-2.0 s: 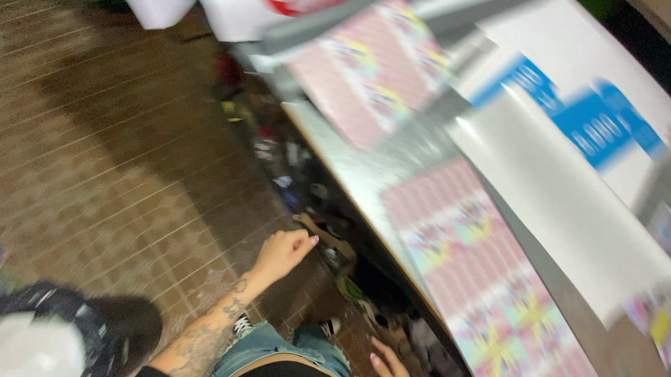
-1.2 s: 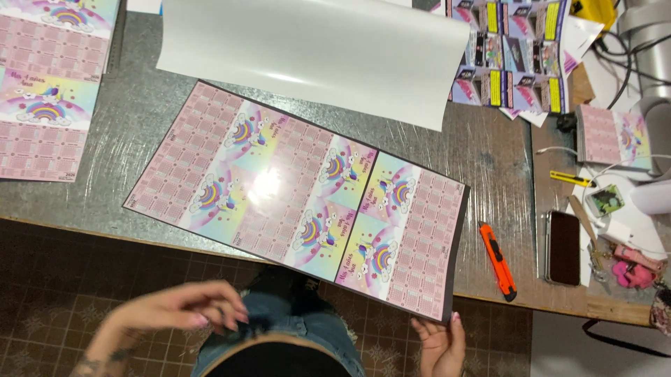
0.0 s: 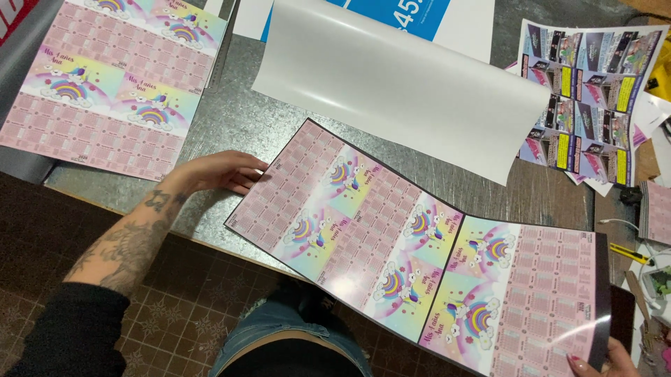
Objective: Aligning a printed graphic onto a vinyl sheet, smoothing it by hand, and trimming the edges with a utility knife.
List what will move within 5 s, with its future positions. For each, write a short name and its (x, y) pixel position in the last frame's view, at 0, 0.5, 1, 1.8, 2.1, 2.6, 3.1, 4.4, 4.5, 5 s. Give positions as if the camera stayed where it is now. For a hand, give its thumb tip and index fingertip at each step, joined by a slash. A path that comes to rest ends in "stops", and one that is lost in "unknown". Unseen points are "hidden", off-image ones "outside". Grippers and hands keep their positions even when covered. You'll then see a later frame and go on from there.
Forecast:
long black-edged unicorn calendar sheet: (411, 253) (405, 243) (374, 154) outside stops
large curled white-faced vinyl sheet: (398, 92) (398, 92) (398, 92) (398, 92) (391, 94) (396, 118) (357, 184) stops
left hand: (263, 162)/(265, 171) (290, 177)/(290, 171) (186, 99)/(187, 80) (279, 28)/(259, 1) (282, 72)/(259, 45) (257, 86)/(255, 93) (224, 164)/(194, 118) (382, 237)/(396, 205) (375, 211)/(387, 188) (348, 160)/(345, 131)

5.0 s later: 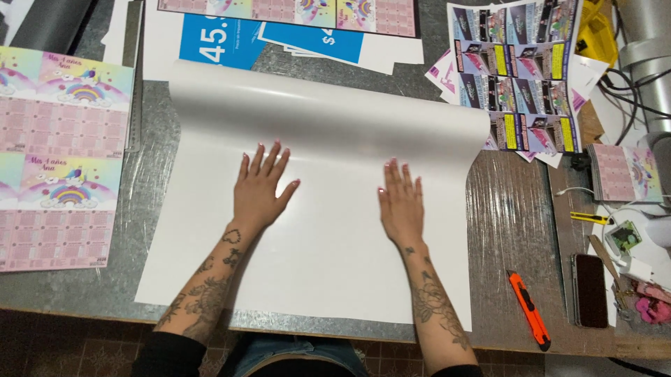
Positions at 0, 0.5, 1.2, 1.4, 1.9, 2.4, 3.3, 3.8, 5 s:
left hand: (298, 182)/(288, 151) (283, 229)/(277, 194) (288, 300)/(269, 259) (298, 297)/(284, 258) outside/(192, 366) (155, 376)/(178, 368) (40, 371)/(68, 359) (80, 341)/(103, 327) (70, 326)/(95, 294)
right hand: (379, 189)/(385, 165) (387, 213)/(403, 189) (346, 284)/(356, 245) (330, 294)/(337, 255) (354, 348)/(335, 329) unknown

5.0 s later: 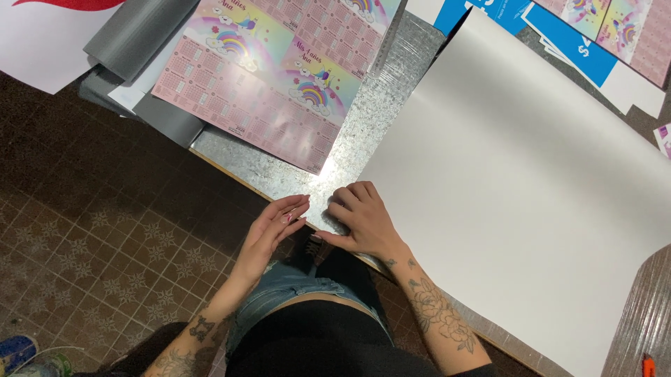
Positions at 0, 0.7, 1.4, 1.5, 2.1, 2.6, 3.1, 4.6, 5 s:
left hand: (289, 218)/(302, 197) (333, 222)/(353, 209) (332, 224)/(350, 210) (336, 228)/(351, 213) (335, 230)/(352, 217) (335, 230)/(353, 217) (333, 229)/(351, 216) (329, 229)/(349, 214) (331, 230)/(352, 210)
right hand: (315, 230)/(334, 217) (347, 217)/(356, 229) (346, 221)/(347, 227) (346, 222)/(347, 227) (347, 224)/(349, 227) (353, 217)/(350, 225) stops

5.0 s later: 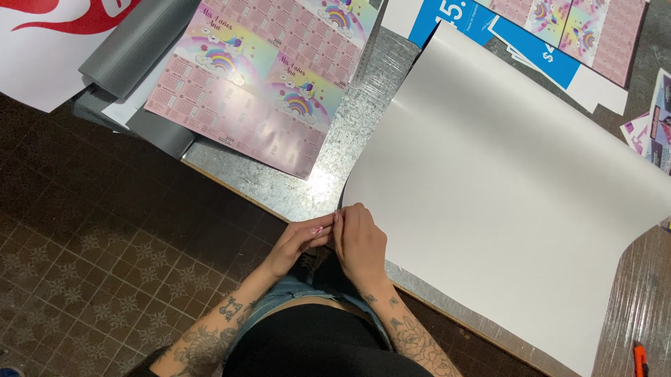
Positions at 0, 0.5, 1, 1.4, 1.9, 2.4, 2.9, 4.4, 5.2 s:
large curled white-faced vinyl sheet: (501, 196) (501, 197) (498, 197) (500, 200) (502, 196) (505, 200) (510, 206) stops
pink four-panel unicorn calendar print: (277, 54) (277, 54) (277, 54) (277, 54) (277, 54) (277, 54) (270, 60) (509, 173) (451, 188)
left hand: (320, 229)/(340, 210) (319, 232)/(336, 215) (321, 208)/(332, 187) (350, 213)/(343, 203) (385, 179)/(378, 177) (313, 105)/(300, 83) (214, 28)/(205, 18) (469, 95)/(525, 101) (449, 113)/(477, 114)
right hand: (336, 216)/(342, 223) (337, 221)/(343, 227) (339, 219)/(344, 224) (354, 208)/(358, 212) (390, 216)/(400, 224) (380, 228)/(382, 233) (356, 229)/(348, 202) (351, 232)/(349, 199) (346, 234)/(348, 223)

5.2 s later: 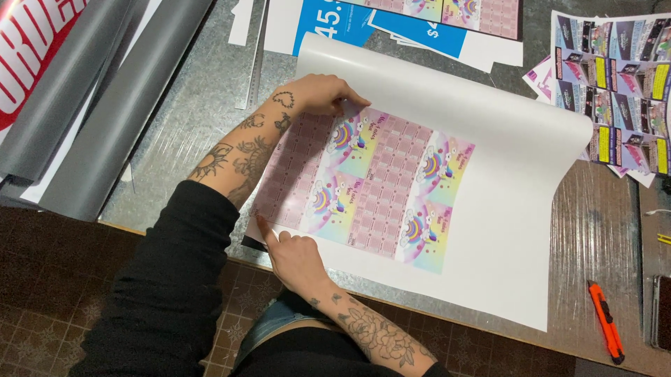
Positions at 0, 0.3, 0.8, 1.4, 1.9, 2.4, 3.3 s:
pink four-panel unicorn calendar print: (365, 180) (362, 192) (361, 186) (359, 195) (358, 193) (248, 100) (97, 90)
left hand: (338, 113)/(365, 106) (338, 125)/(363, 118) (294, 131)/(284, 101) (286, 172)/(273, 163) (284, 173)/(272, 164) (122, 112)/(113, 115) (314, 175)/(304, 126)
right hand: (268, 250)/(271, 238) (275, 253)/(269, 234) (280, 254)/(266, 223) (279, 256)/(265, 223) (279, 255)/(266, 225) (287, 242)/(272, 212) (333, 168)/(343, 175)

